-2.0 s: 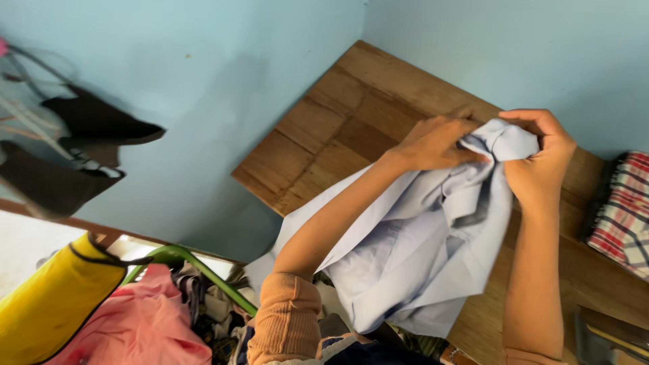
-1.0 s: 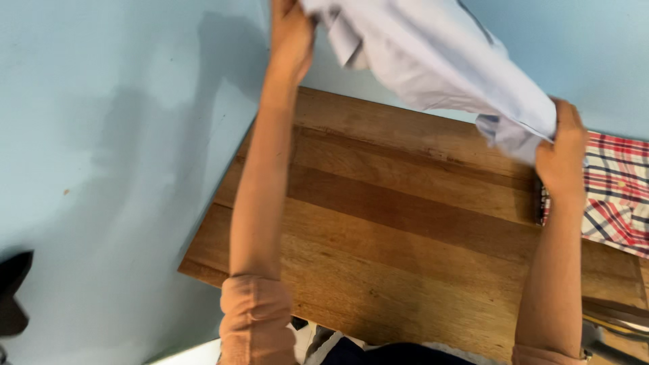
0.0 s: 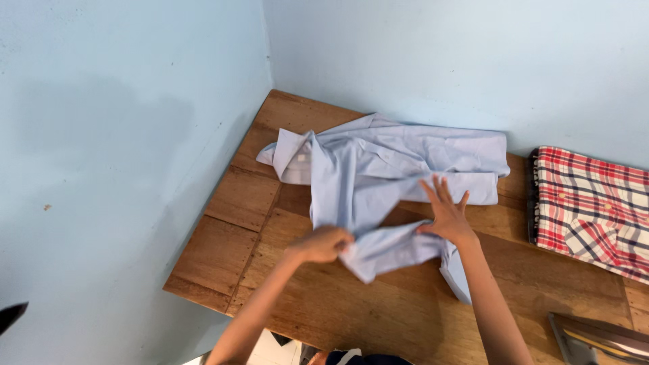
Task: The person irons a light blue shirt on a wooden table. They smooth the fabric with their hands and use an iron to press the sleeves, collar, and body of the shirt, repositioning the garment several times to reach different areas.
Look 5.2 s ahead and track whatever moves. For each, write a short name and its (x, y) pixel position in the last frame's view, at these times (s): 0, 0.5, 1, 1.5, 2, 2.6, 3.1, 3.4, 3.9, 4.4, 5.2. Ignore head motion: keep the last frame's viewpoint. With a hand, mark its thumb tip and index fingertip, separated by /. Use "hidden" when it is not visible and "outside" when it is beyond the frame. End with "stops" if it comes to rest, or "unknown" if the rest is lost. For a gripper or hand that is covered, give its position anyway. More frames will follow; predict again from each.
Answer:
light blue button-up shirt: (385, 182) (394, 195) (391, 234) (388, 239) (389, 246) (374, 235) (383, 241) (370, 247) (364, 250) (363, 267) (365, 269)
left hand: (344, 250)/(346, 249) (319, 222)/(327, 201) (286, 263)/(290, 253) (306, 238)/(311, 217) (269, 219)/(258, 190) (286, 199)/(288, 186) (387, 164)/(382, 158) (362, 185)/(365, 179) (372, 220)/(376, 202) (337, 246)/(347, 247) (354, 186)/(350, 163)
right hand: (417, 235)/(420, 183) (422, 238)/(417, 225) (419, 310)/(407, 291) (421, 263)/(423, 251) (447, 306)/(450, 304) (429, 183)/(426, 173) (395, 157)/(384, 140) (417, 148)/(412, 141) (490, 155)/(483, 144) (491, 187)/(486, 179) (491, 203)/(497, 176)

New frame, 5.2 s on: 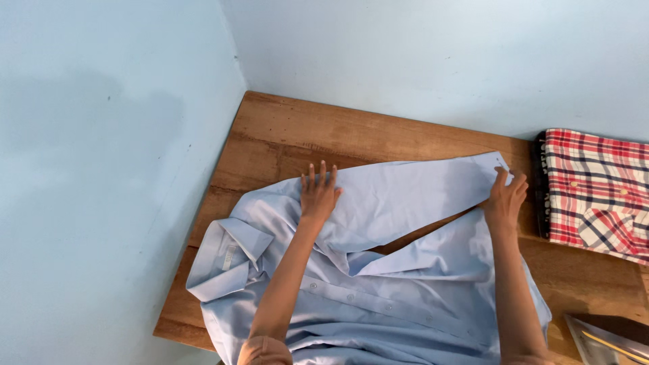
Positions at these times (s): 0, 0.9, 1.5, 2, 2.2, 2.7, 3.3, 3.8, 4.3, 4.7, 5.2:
grey and chrome clothes iron: (610, 342) (610, 342) (610, 342) (610, 342) (610, 342) (644, 354) (550, 222) (339, 218) (336, 207) (343, 211) (342, 205)
left hand: (345, 194)/(338, 169) (372, 256)/(378, 234) (328, 255)/(335, 248) (350, 270)/(361, 265) (387, 269)/(402, 262) (510, 308)/(530, 304) (337, 212)/(343, 198) (297, 220)/(288, 193) (297, 220)/(287, 193) (298, 216)/(292, 197) (298, 215)/(291, 194)
right hand: (490, 199)/(496, 172) (401, 211)/(404, 186) (413, 198)/(424, 170) (440, 218)/(455, 197) (486, 255)/(494, 239) outside (561, 226)/(588, 232) (330, 207)/(347, 194) (328, 198)/(346, 186) (335, 199)/(352, 187) (334, 197)/(353, 185)

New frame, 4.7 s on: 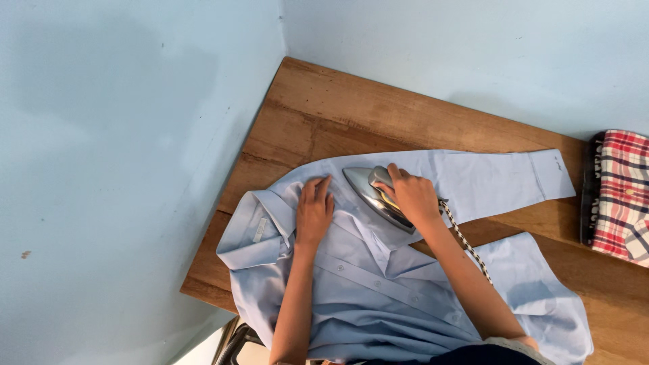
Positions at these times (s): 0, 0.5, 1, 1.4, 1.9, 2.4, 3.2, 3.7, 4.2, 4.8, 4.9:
grey and chrome clothes iron: (383, 197) (381, 190) (389, 190) (413, 190) (437, 192) (457, 191) (452, 192) (453, 195) (492, 199) (524, 217) (526, 222)
left hand: (331, 195)/(328, 175) (332, 194)/(326, 172) (332, 194)/(325, 171) (331, 194)/(324, 170) (331, 194)/(325, 170) (333, 197)/(334, 173) (417, 212)/(404, 177) stops
right hand: (373, 183)/(393, 172) (372, 180)/(393, 170) (380, 176)/(400, 166) (405, 176)/(428, 169) (435, 177)/(459, 168) (456, 169)/(482, 164) (449, 177)/(471, 173) (451, 179)/(475, 173) (492, 179)/(520, 182) (529, 199)/(556, 203) (534, 201)/(558, 205)

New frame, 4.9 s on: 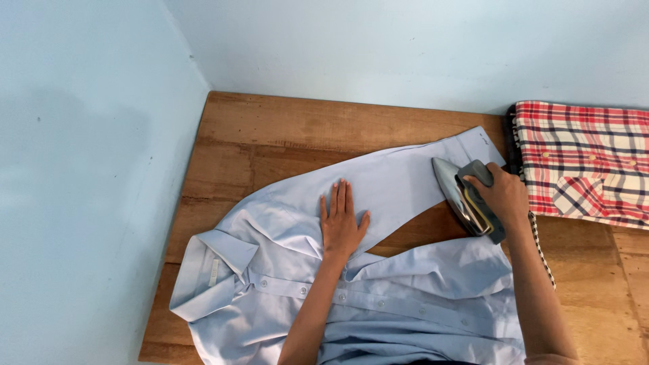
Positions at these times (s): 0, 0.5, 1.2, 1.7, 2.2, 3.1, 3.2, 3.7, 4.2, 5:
light blue button-up shirt: (350, 283) (350, 283) (350, 283) (350, 283) (350, 283) (350, 283) (348, 275) (345, 253) (346, 243) (349, 238)
grey and chrome clothes iron: (467, 197) (470, 180) (480, 174) (523, 180) (647, 266) (607, 301) stops
left hand: (368, 213)/(346, 183) (368, 215)/(347, 184) (367, 216)/(347, 184) (366, 213)/(349, 183) (485, 260)/(497, 240) (324, 188)/(315, 159) (318, 183)/(307, 166) (270, 139)/(263, 140) (294, 166)/(294, 152) (342, 106)/(331, 92)
right hand: (465, 177)/(487, 175) (471, 160)/(494, 159) (483, 151)/(504, 158) (539, 166)/(557, 172) outside (509, 259)/(512, 243) (471, 247)/(472, 224) (473, 231)/(472, 228) (430, 202)/(435, 187) (389, 221)/(385, 198)

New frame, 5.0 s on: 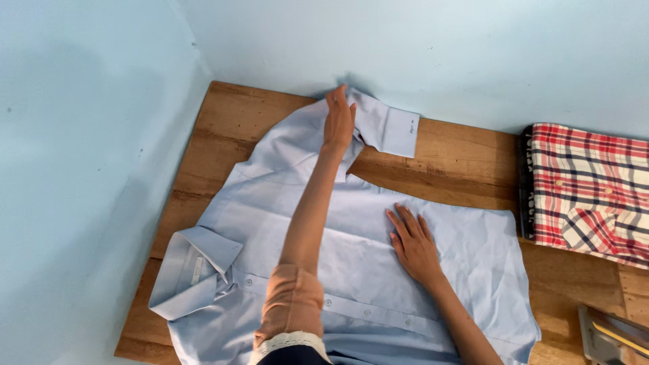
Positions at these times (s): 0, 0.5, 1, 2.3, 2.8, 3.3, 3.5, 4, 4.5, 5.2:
grey and chrome clothes iron: (616, 338) (616, 338) (616, 338) (635, 271) (329, 216) (297, 204) (294, 212) (288, 216) (290, 242) (330, 249)
left hand: (354, 109)/(344, 94) (293, 218)/(283, 193) (265, 217)/(253, 194) (347, 241)/(349, 224) (231, 191)/(219, 179) (235, 185)/(223, 182) (233, 182)/(224, 173) (235, 177)/(221, 159) stops
right hand: (393, 236)/(391, 212) (314, 233)/(314, 204) (406, 243)/(416, 216) outside (317, 212)/(335, 192) (276, 196)/(297, 183) (276, 202)/(295, 188) (269, 212)/(287, 197) (272, 242)/(281, 218) (317, 247)/(331, 226)

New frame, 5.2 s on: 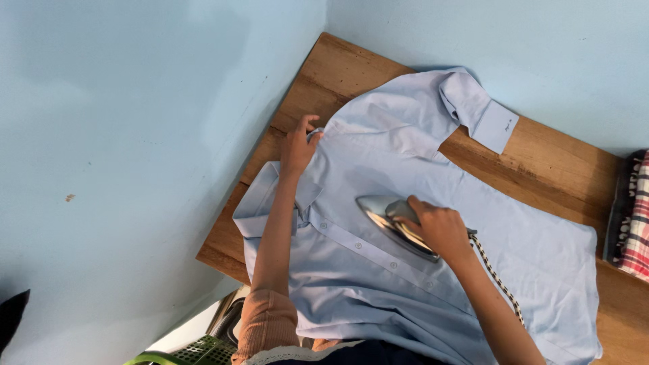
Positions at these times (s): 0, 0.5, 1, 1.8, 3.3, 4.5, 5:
grey and chrome clothes iron: (402, 226) (429, 201) (454, 206) (448, 221) (420, 233) (472, 234) (492, 237)
left hand: (322, 134)/(315, 117) (322, 134)/(315, 118) (345, 146)/(352, 130) (391, 165)/(399, 147) (361, 170)/(372, 151) (376, 177)/(386, 163) (400, 182)/(412, 166)
right hand: (395, 220)/(413, 204) (421, 188)/(445, 184) (450, 188)/(476, 180) (448, 208)/(467, 198) (415, 223)/(432, 211) (469, 214)/(495, 212) (489, 216)/(516, 215)

